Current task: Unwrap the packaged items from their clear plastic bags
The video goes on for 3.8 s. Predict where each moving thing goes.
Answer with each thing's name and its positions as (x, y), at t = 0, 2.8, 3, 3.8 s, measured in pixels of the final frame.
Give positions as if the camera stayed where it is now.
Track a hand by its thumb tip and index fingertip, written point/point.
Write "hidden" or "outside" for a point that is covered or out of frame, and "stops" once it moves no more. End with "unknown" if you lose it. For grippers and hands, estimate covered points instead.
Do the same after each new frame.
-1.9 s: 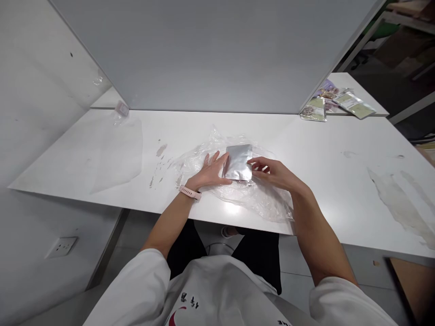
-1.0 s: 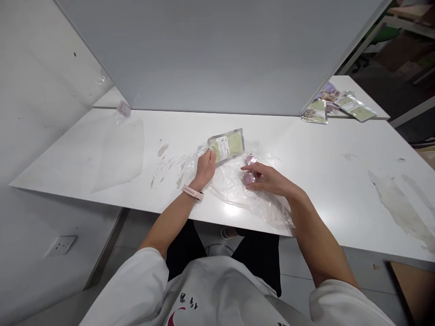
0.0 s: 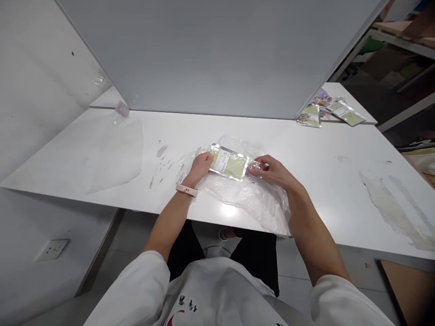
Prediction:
green and silver foil packet: (229, 163) (314, 107) hidden hidden
large crinkled clear plastic bag: (241, 187) (242, 168) (247, 172) (184, 201)
left hand: (214, 156)/(208, 164) (227, 163)/(227, 149) (228, 162)/(227, 150) (189, 191)/(191, 170)
right hand: (251, 169)/(255, 167) (312, 104)/(316, 105) (301, 130)/(303, 126) (186, 182)/(181, 181)

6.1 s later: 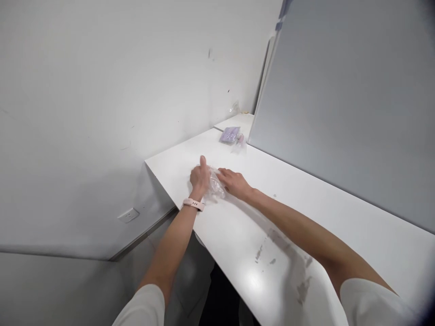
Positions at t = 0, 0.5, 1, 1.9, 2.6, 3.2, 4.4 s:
large crinkled clear plastic bag: (215, 184) (246, 100) (238, 119) stops
purple packets: (230, 135) (230, 135) (232, 146) outside (409, 292) (422, 283) (422, 283)
small red and white boxes: (241, 139) (241, 139) (241, 139) (241, 139) outside outside outside
smooth clear plastic bag: (239, 145) (239, 145) (244, 156) outside outside outside outside
crinkled clear plastic wrapping bag: (230, 135) (230, 135) (233, 146) outside (417, 297) (428, 287) (428, 287)
left hand: (203, 158)/(209, 174) (197, 158)/(197, 155) (201, 158)/(202, 154) (235, 179)/(231, 172) (425, 316)/(429, 284) outside outside
right hand: (225, 183)/(214, 177) (233, 104)/(243, 107) (228, 143)/(233, 137) outside outside outside outside

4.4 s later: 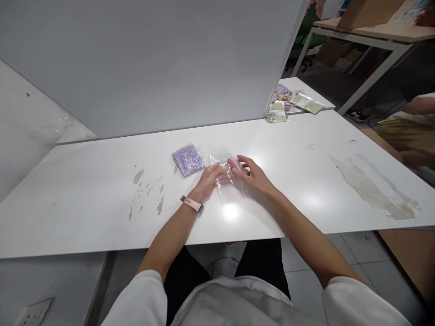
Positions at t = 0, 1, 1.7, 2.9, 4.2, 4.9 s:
small red and white boxes: (235, 167) (237, 168) (254, 158) (258, 158) (263, 158) (257, 158)
smooth clear plastic bag: (226, 172) (235, 163) (243, 170) (235, 171) (230, 170) (227, 166)
left hand: (225, 165)/(230, 163) (222, 171)/(229, 161) (229, 179)/(233, 172) (218, 173)/(219, 182) (229, 175)/(230, 170) (240, 189)/(241, 174)
right hand: (232, 171)/(235, 156) (234, 178)/(231, 168) (265, 164)/(256, 160) (254, 164)/(256, 152) (261, 164)/(263, 155) (252, 159)/(253, 155)

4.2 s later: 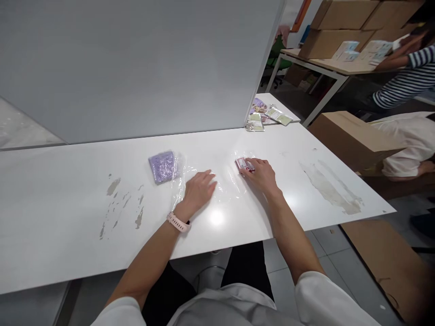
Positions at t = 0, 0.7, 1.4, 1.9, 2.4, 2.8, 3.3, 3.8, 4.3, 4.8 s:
small red and white boxes: (244, 165) (240, 164) (246, 164) (243, 168) (242, 168) (238, 166) (274, 145) stops
smooth clear plastic bag: (214, 177) (210, 173) (212, 173) (212, 173) (213, 174) (217, 172) (229, 181) (235, 213) (203, 228) (186, 217)
left hand: (214, 182)/(214, 176) (224, 195)/(225, 181) (224, 195)/(224, 181) (222, 192)/(223, 181) (223, 194)/(223, 183) (221, 193)/(222, 182) (216, 184)/(221, 188) (218, 207)/(225, 194) (196, 247)/(203, 244) (176, 221)/(159, 203)
right hand: (242, 170)/(244, 162) (235, 166)/(235, 162) (243, 169)/(249, 161) (251, 170)/(248, 163) (245, 169)/(245, 160) (237, 169)/(235, 163) (271, 146)/(275, 140) (256, 206)/(251, 197) (255, 245)/(241, 232) (210, 239)/(201, 224)

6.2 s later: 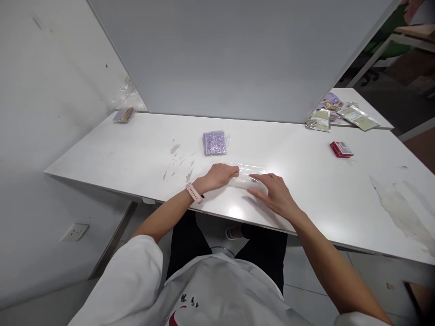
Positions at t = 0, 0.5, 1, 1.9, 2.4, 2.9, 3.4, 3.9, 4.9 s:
purple packets: (215, 143) (215, 143) (215, 143) (251, 155) (252, 166) (257, 164) (257, 164) (248, 167) (262, 151)
smooth clear plastic bag: (246, 177) (219, 186) (125, 155) (143, 146) stops
crinkled clear plastic wrapping bag: (217, 143) (217, 143) (217, 143) (253, 153) (261, 160) (261, 161) (264, 177) (259, 180) (270, 166)
left hand: (235, 174)/(234, 179) (216, 182)/(209, 183) (134, 145)/(123, 141) (251, 155)/(246, 147) (239, 165)/(246, 170) (245, 167)/(252, 158) (250, 166)/(253, 154) (245, 156)/(247, 147) (234, 149)/(237, 147)
right hand: (250, 186)/(249, 179) (248, 174)/(246, 171) (249, 167)/(246, 168) (263, 154)/(257, 154) (289, 147)/(285, 149) (268, 162)/(267, 161) (253, 176)/(258, 156) (252, 182)/(247, 158) (274, 161)/(278, 160)

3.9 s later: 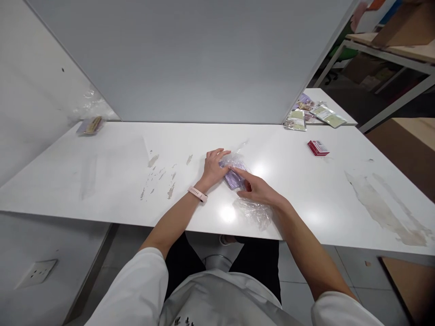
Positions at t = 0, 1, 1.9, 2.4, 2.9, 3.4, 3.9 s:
purple packets: (233, 175) (246, 157) (236, 161) (237, 161) (239, 160) (226, 153) (243, 166)
crinkled clear plastic wrapping bag: (246, 188) (256, 172) (245, 189) (238, 186) (239, 195) (245, 186) (242, 193)
left hand: (230, 164)/(230, 154) (218, 157)/(220, 155) (241, 163)/(244, 164) (233, 158)/(234, 162) (243, 163)/(237, 153) (224, 156)/(221, 153) (237, 163)/(237, 164)
right hand: (239, 192)/(231, 167) (259, 167)/(263, 165) (238, 179)/(237, 164) (253, 162)/(253, 157) (243, 173)/(242, 162) (266, 167)/(268, 161) (245, 169)/(243, 164)

